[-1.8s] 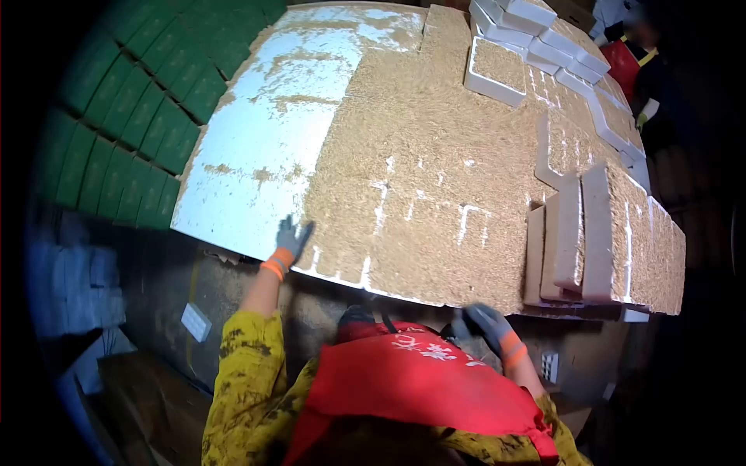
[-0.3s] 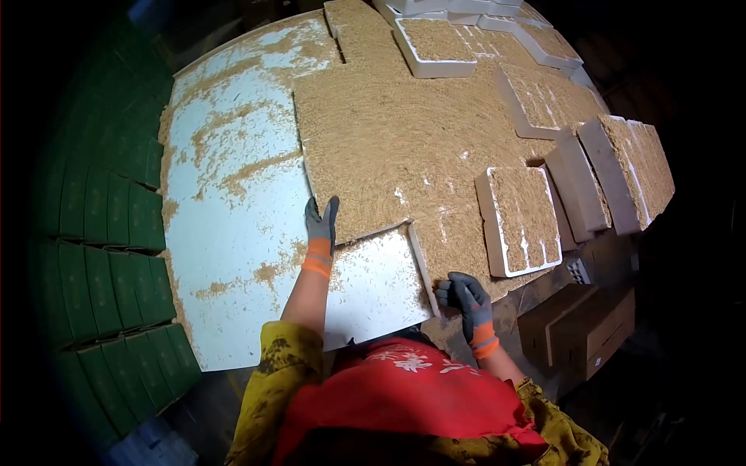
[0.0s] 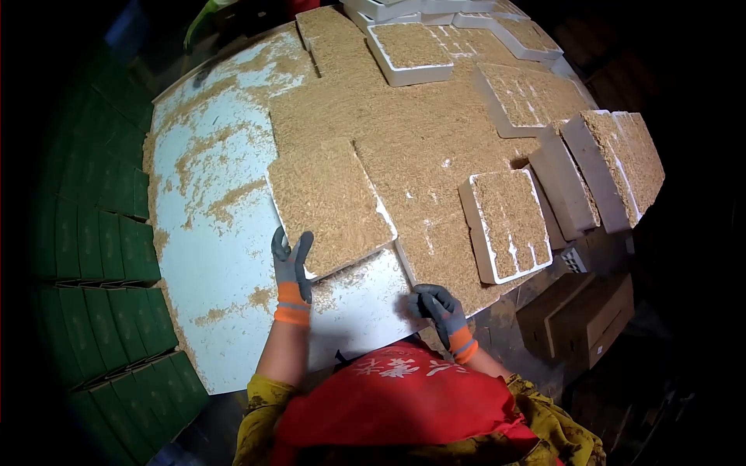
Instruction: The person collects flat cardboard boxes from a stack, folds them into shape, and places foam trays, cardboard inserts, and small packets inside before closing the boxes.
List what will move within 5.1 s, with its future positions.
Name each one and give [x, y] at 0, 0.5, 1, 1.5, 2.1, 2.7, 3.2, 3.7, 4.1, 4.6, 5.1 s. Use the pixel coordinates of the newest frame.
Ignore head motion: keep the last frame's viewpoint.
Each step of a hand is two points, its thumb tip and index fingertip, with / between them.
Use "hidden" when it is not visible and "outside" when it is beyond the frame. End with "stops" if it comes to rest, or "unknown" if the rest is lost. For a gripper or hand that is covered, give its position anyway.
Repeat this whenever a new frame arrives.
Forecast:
white foam tray filled with husks: [332, 207] [478, 126] [462, 133] [462, 133] [462, 133] [462, 133] [462, 133] hidden hidden hidden hidden
left hand: [305, 238]/[288, 225] [466, 154]/[446, 142] [209, 370]/[197, 379] [185, 331]/[169, 330] [264, 297]/[252, 275] [316, 315]/[309, 295] [453, 402]/[467, 388] [486, 370]/[483, 365] [559, 400]/[557, 393] [594, 362]/[590, 355] [630, 365]/[629, 363]
right hand: [428, 295]/[419, 288] [459, 285]/[448, 280] [310, 301]/[305, 297] [150, 236]/[150, 227] [285, 260]/[281, 247] [375, 316]/[381, 299] [490, 403]/[486, 394] outside outside [586, 460]/[585, 457] [636, 428]/[637, 425]

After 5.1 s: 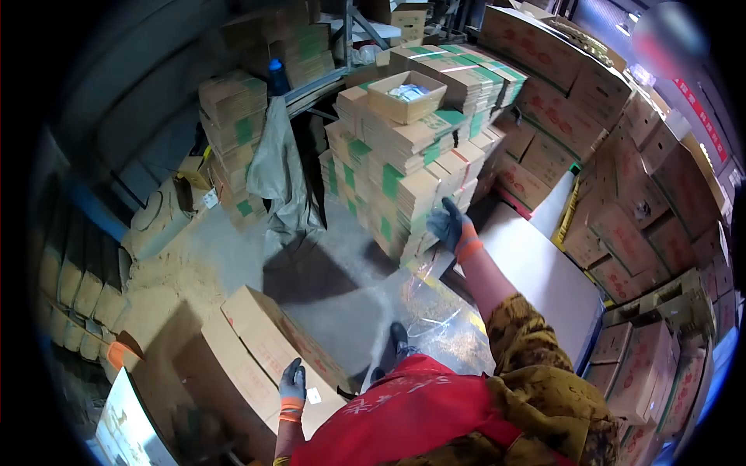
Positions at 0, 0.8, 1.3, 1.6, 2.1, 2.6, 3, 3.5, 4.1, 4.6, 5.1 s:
small open cardboard box of packets: [407, 97] [412, 94] [403, 92] [379, 80] [355, 74] [339, 75] [320, 79] [316, 90] [322, 93] [332, 89] [365, 77]
thin stack of flat green-and-brown boxes: [410, 123] [424, 118] [410, 132] [414, 134] [413, 126] [397, 116] [382, 111] [374, 110] [370, 109] [367, 107] [371, 113]
left hand: [300, 370]/[298, 363] [330, 170]/[331, 169] [404, 103]/[400, 100] [393, 90]/[392, 92] [371, 84]/[377, 88] [353, 86]/[367, 91] [330, 91]/[339, 93] [317, 103]/[323, 106] [320, 103]/[325, 109] [326, 90]/[327, 93] [346, 81]/[355, 78]
right hand: [448, 203]/[439, 202] [435, 129]/[434, 133] [452, 147]/[446, 154] [450, 145]/[444, 151] [435, 141]/[433, 148] [405, 139]/[409, 151] [396, 133]/[406, 143] [400, 133]/[417, 141] [403, 134]/[416, 145] [405, 129]/[406, 138] [407, 136]/[410, 140]

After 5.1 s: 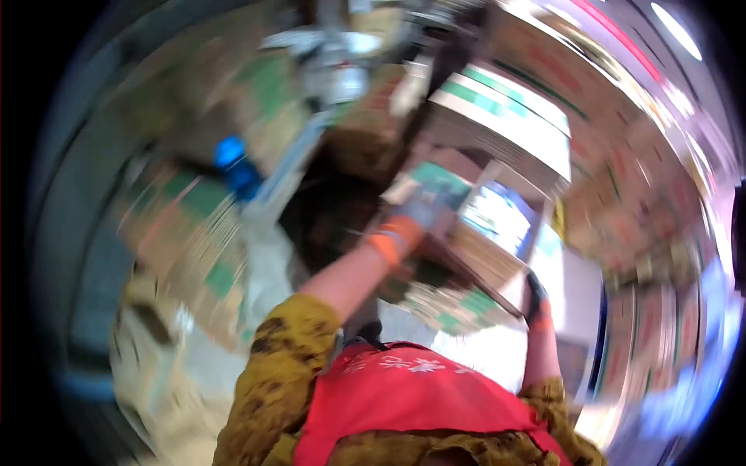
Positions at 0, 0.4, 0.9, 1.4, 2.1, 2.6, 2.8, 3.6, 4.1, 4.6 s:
small open cardboard box of packets: [499, 221] [493, 227] [522, 225] [585, 354] [604, 435] outside outside outside hidden hidden
thin stack of flat green-and-brown boxes: [455, 233] [471, 240] [520, 314] outside outside hidden hidden hidden hidden hidden
left hand: [445, 214]/[443, 195] [482, 210]/[463, 198] [522, 197]/[522, 197] [596, 334]/[595, 332] [614, 423]/[614, 420] outside/[609, 464] outside outside unknown
right hand: [532, 277]/[524, 272] [528, 277]/[531, 281] [555, 360]/[549, 360] outside outside unknown

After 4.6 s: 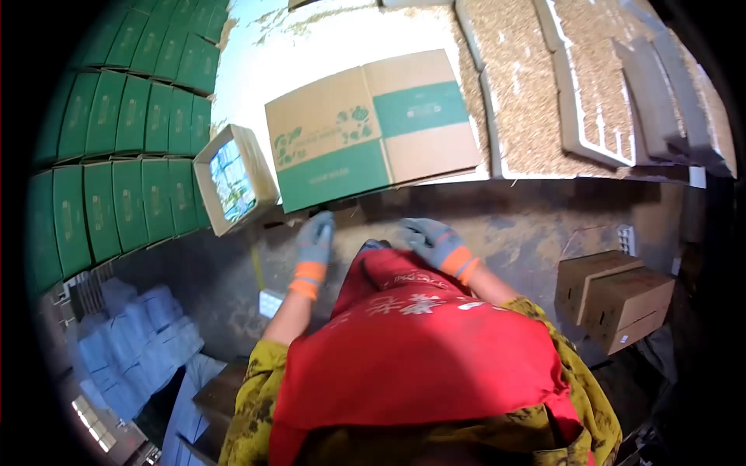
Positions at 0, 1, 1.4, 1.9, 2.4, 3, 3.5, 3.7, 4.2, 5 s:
thick bundle of flat green-and-brown boxes: hidden hidden hidden [621, 432] [621, 432] [621, 432] [621, 432] [621, 432] [621, 434] outside
knife with a flat metal blade: hidden hidden hidden hidden [567, 387] [616, 406] [606, 446] [606, 447] [606, 449] outside
pink plastic strap: hidden hidden hidden hidden hidden hidden [634, 429] [634, 429] [634, 429] outside
white plastic strap: hidden hidden hidden hidden hidden [623, 439] [623, 439] [623, 439] [623, 439] outside
left hand: [321, 226]/[321, 219] [333, 193]/[333, 193] [381, 184]/[383, 178] [462, 355]/[466, 357] [567, 386]/[571, 389] [639, 404]/[645, 405] [647, 405]/[648, 402] [650, 413]/[650, 409] [646, 420]/[643, 419] [646, 459]/[642, 460]
right hand: [412, 242]/[409, 224] [357, 303]/[360, 296] [376, 327]/[380, 320] [467, 357]/[472, 346] [562, 392]/[567, 384] [614, 407]/[614, 403] [604, 452]/[603, 449] [602, 452]/[600, 450] [611, 445]/[609, 444] outside

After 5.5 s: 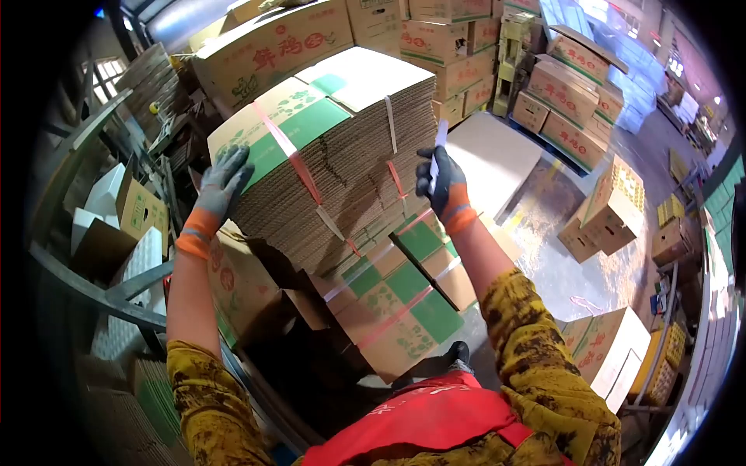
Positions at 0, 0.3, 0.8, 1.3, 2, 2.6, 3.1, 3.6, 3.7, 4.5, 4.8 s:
thick bundle of flat green-and-brown boxes: [321, 122] [319, 129] [319, 129] [319, 129] [319, 129] [319, 129] [318, 122] [325, 140] [323, 140] [541, 155] [627, 202]
knife with a flat metal blade: [439, 142] [306, 265] [400, 204] [331, 280] [312, 325] [461, 109] [448, 81] [468, 139] [460, 118] [644, 220] [672, 246]
pink plastic strap: [286, 146] [286, 146] [286, 146] [286, 146] [286, 146] [286, 146] [265, 141] [261, 170] [256, 163] [530, 123] [630, 179]
white plastic strap: [388, 114] [388, 114] [388, 114] [388, 114] [388, 114] [388, 114] [347, 54] [365, 81] [358, 80] [574, 122] [637, 179]
left hand: [244, 173]/[239, 150] [252, 171]/[246, 149] [250, 173]/[247, 147] [244, 169]/[245, 148] [246, 169]/[244, 149] [207, 218]/[215, 202] [223, 230]/[234, 214] [207, 229]/[215, 217] [208, 221]/[214, 210] [518, 201]/[514, 190] [607, 200]/[602, 194]
right hand: [440, 148]/[423, 155] [319, 266]/[316, 269] [388, 219]/[379, 223] [329, 293]/[329, 293] [317, 337]/[314, 346] [450, 125]/[445, 122] [441, 99]/[432, 99] [456, 151]/[445, 158] [442, 134]/[433, 141] [626, 191]/[614, 184] [666, 250]/[661, 245]

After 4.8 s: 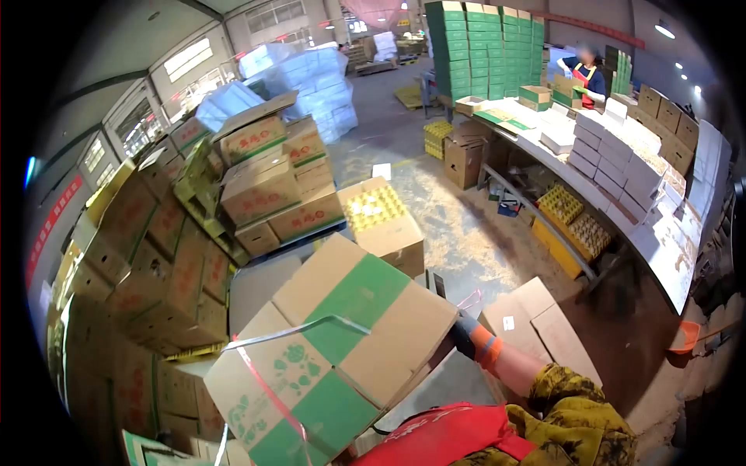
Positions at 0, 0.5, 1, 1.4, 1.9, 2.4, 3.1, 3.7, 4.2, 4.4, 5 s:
thick bundle of flat green-and-brown boxes: [330, 349] [415, 206] [476, 140] [495, 114] [508, 117] stops
knife with a flat metal blade: [439, 287] [496, 198] [530, 144] [534, 136] [537, 128] [512, 95] [506, 99] hidden hidden hidden hidden
pink plastic strap: [274, 398] [380, 195] [455, 123] [481, 98] [498, 105] [501, 94] [427, 102] [374, 132] hidden hidden hidden
white plastic strap: [303, 327] [404, 173] [473, 115] [496, 94] [511, 99] [512, 87] [405, 96] [406, 123] [407, 145] hidden hidden
left hand: [305, 393]/[301, 379] [367, 224]/[363, 220] [437, 137]/[435, 135] [467, 105]/[467, 104] [482, 105]/[484, 107] [508, 95]/[511, 98] [403, 91]/[401, 92] [365, 132]/[362, 132] [426, 150]/[426, 154] [438, 140]/[437, 142] [487, 96]/[487, 101]
right hand: [435, 311]/[425, 306] [486, 214]/[482, 208] [520, 155]/[519, 154] [526, 129]/[527, 130] [530, 129]/[531, 131] [516, 96]/[516, 94] [513, 96]/[514, 94] [467, 130]/[468, 133] [487, 145]/[491, 146] [481, 141]/[483, 142] [538, 112]/[534, 115]

